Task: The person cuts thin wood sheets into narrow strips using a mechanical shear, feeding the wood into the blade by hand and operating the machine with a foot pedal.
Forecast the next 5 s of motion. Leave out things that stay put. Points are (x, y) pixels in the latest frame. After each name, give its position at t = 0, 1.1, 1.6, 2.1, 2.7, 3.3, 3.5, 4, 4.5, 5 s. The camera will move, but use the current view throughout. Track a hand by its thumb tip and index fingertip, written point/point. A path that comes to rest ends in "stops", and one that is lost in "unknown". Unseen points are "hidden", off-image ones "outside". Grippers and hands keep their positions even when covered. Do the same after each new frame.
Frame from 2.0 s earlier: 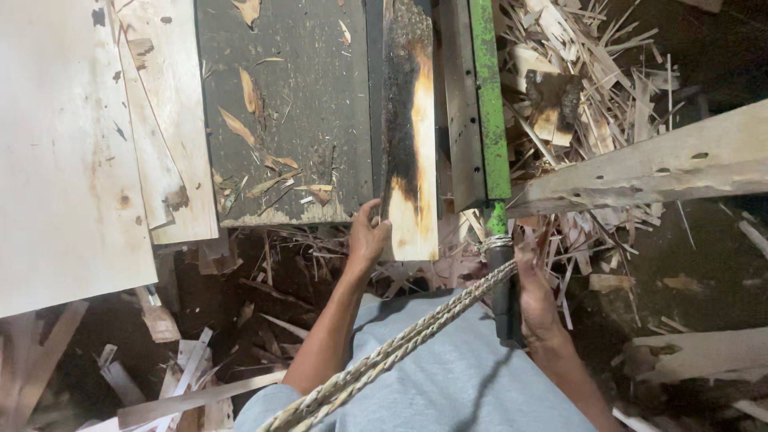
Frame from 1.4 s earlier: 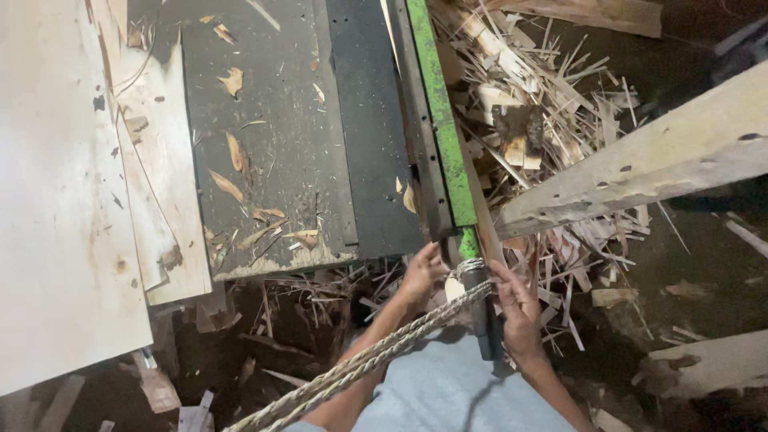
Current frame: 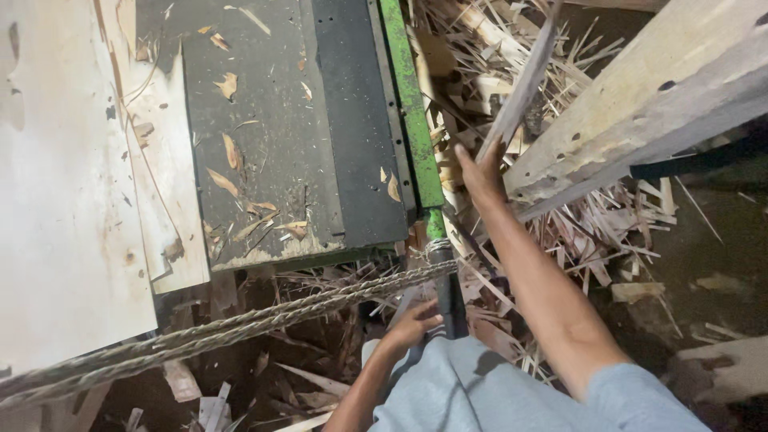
green shear blade arm with black handle: (412, 116) (407, 87) stops
pale veneer sheet with ragged end and small knot: (66, 180) (66, 180) (66, 180) (55, 200) (105, 168) (119, 179) (139, 186) (124, 190) (160, 118) (215, 167)
left hand: (441, 320)/(440, 302) (341, 367)/(337, 348) (114, 350)/(126, 341) (43, 349)/(67, 343) (120, 349)/(149, 346) (45, 360)/(71, 363) (81, 344)/(103, 348) (109, 342)/(119, 330) (76, 306)/(91, 294) (124, 320)/(137, 301)
right hand: (462, 146)/(500, 142) (267, 378)/(246, 362) unknown

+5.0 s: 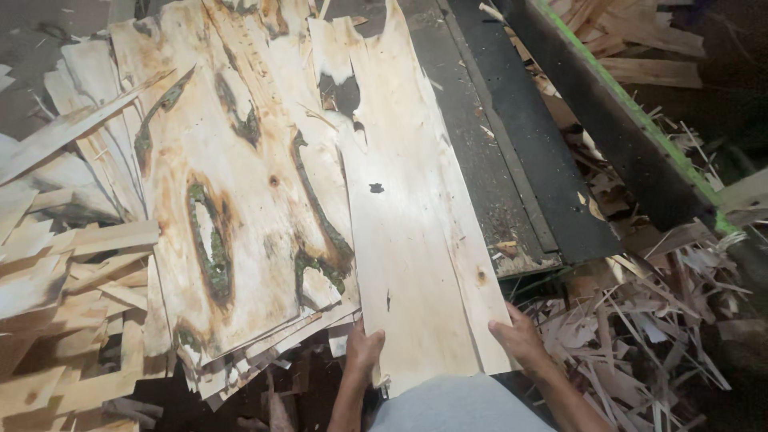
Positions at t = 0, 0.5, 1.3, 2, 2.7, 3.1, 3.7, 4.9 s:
pale veneer sheet with ragged end and small knot: (408, 198) (453, 199) (446, 224) (426, 240) (526, 235) (509, 241) (529, 240) (516, 177)
left hand: (383, 335)/(384, 318) (392, 323)/(389, 297) (369, 362)/(374, 336) (359, 372)/(364, 345) (494, 372)/(483, 333) (489, 383)/(470, 346) (496, 367)/(484, 334) (498, 286)/(488, 265)
right hand: (493, 326)/(491, 304) (508, 340)/(503, 325) (476, 391)/(477, 374) (474, 389)/(471, 369) (582, 375)/(569, 352) (588, 373)/(574, 349) (593, 369)/(580, 345) (571, 283)/(562, 266)

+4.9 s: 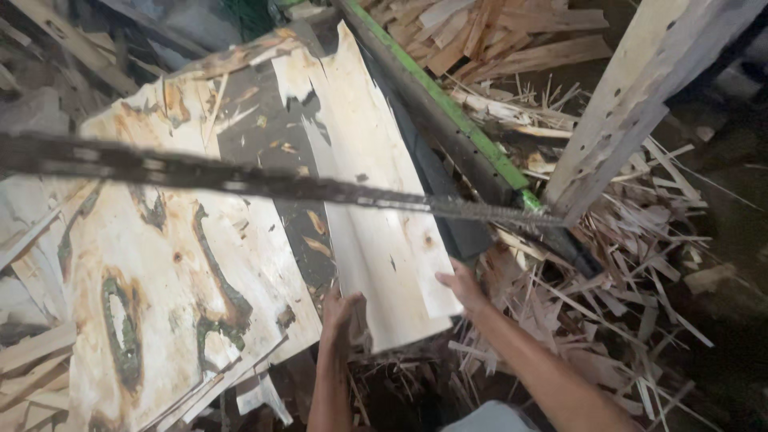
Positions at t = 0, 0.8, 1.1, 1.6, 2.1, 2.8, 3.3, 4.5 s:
pale veneer sheet with ragged end and small knot: (370, 186) (404, 205) (400, 201) (396, 203) (395, 203) (393, 196) (358, 192) (358, 192)
left hand: (357, 295)/(354, 276) (418, 330)/(407, 315) (416, 333)/(406, 322) (412, 328)/(404, 321) (414, 330)/(403, 316) (410, 321)/(397, 310) (388, 295)/(360, 291) (546, 405)/(540, 410)
right hand: (434, 275)/(429, 260) (524, 282)/(507, 264) (515, 283)/(504, 270) (514, 289)/(505, 284) (509, 291)/(500, 288) (506, 285)/(497, 279) (501, 273)/(501, 256) (568, 430)/(560, 422)

